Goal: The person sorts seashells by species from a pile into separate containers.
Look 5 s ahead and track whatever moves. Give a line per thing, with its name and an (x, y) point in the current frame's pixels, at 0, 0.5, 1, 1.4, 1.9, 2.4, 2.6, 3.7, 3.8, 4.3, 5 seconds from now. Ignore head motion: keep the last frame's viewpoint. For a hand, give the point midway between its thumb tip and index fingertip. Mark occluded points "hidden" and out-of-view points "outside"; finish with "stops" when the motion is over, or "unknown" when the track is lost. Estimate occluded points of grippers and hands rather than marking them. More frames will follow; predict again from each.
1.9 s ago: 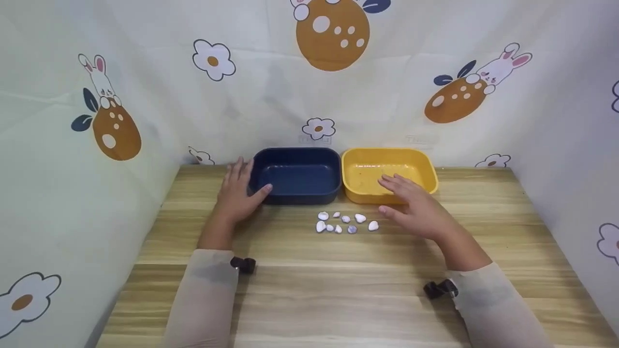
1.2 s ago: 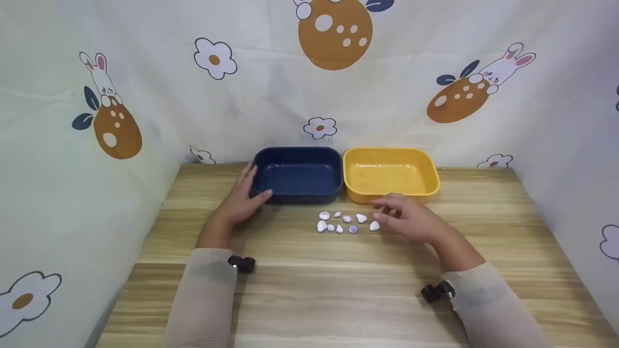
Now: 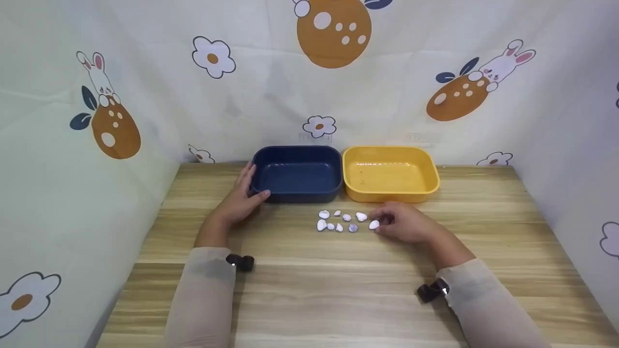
white seashell: (374, 224) (374, 224) (360, 205) (347, 191) (326, 180) (324, 179) (324, 178) stops
right hand: (369, 228) (369, 229) (355, 209) (342, 197) (323, 185) (322, 178) (322, 178) (351, 191) (354, 192) (359, 197) (354, 217)

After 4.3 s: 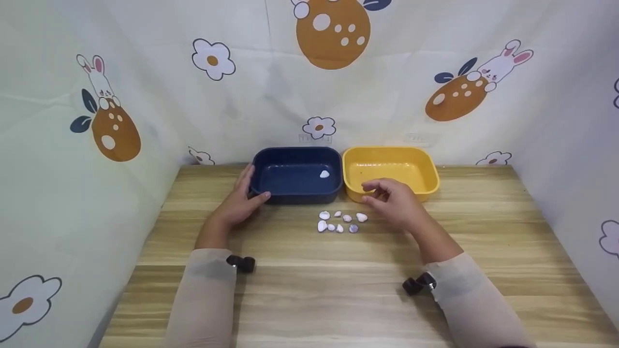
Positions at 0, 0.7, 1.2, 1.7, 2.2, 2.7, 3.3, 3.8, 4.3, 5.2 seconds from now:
white seashell: (362, 217) (362, 217) (362, 217) (362, 222) (357, 219) (348, 207) (330, 189) (315, 182) hidden hidden
right hand: (359, 197) (355, 217) (354, 223) (356, 225) (351, 223) (344, 210) (325, 193) (310, 185) (316, 178) (329, 194)

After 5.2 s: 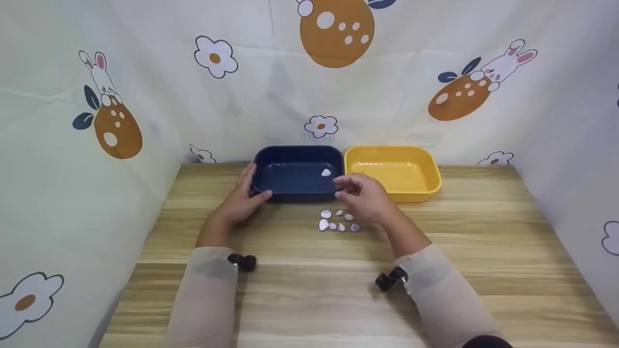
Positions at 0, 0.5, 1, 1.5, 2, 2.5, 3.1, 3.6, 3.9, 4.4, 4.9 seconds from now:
round purple-gray seashell: (355, 227) (355, 227) (355, 227) (355, 227) (354, 228) (354, 229) (355, 222) (376, 196) (397, 179) (407, 174) (390, 190)
right hand: (331, 192) (348, 202) (351, 217) (348, 229) (349, 232) (349, 233) (351, 226) (372, 200) (391, 183) (401, 176) (395, 177)

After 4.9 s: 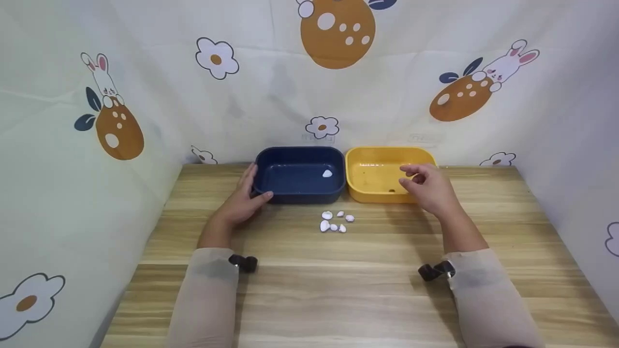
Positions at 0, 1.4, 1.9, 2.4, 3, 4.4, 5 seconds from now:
small oval white seashell: (350, 218) (350, 218) (350, 218) (348, 220) (350, 222) (391, 180) hidden
right hand: (396, 178) (343, 218) (343, 225) (343, 226) (345, 228) (386, 185) (368, 185)

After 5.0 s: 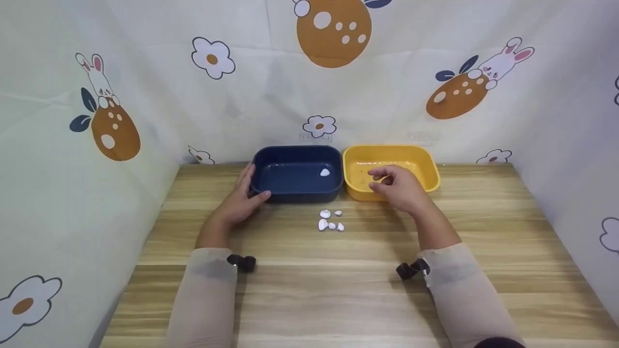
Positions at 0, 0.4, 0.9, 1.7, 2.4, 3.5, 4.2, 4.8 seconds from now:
small pointed white seashell: (340, 227) (340, 227) (340, 227) (340, 227) (340, 227) (355, 201) (395, 174) (398, 173)
right hand: (366, 183) (348, 187) (337, 201) (333, 229) (335, 233) (351, 207) (388, 178) (394, 174)

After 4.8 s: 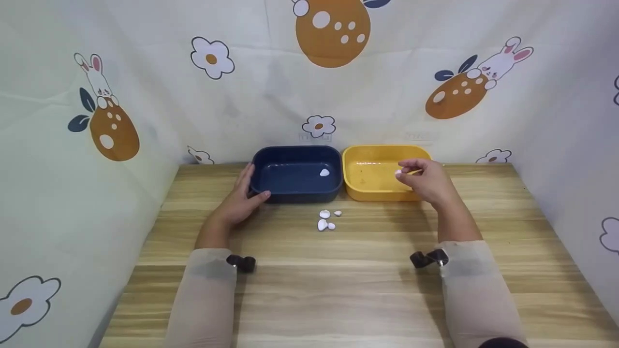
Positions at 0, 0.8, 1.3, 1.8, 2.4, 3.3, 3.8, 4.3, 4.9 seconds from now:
tiny white seashell: (338, 213) (338, 213) (338, 213) (338, 213) (338, 213) (339, 222) (340, 213) (359, 193) (390, 175)
right hand: (393, 174) (373, 181) (348, 194) (333, 215) (333, 219) (336, 226) (337, 219) (355, 198) (384, 180)

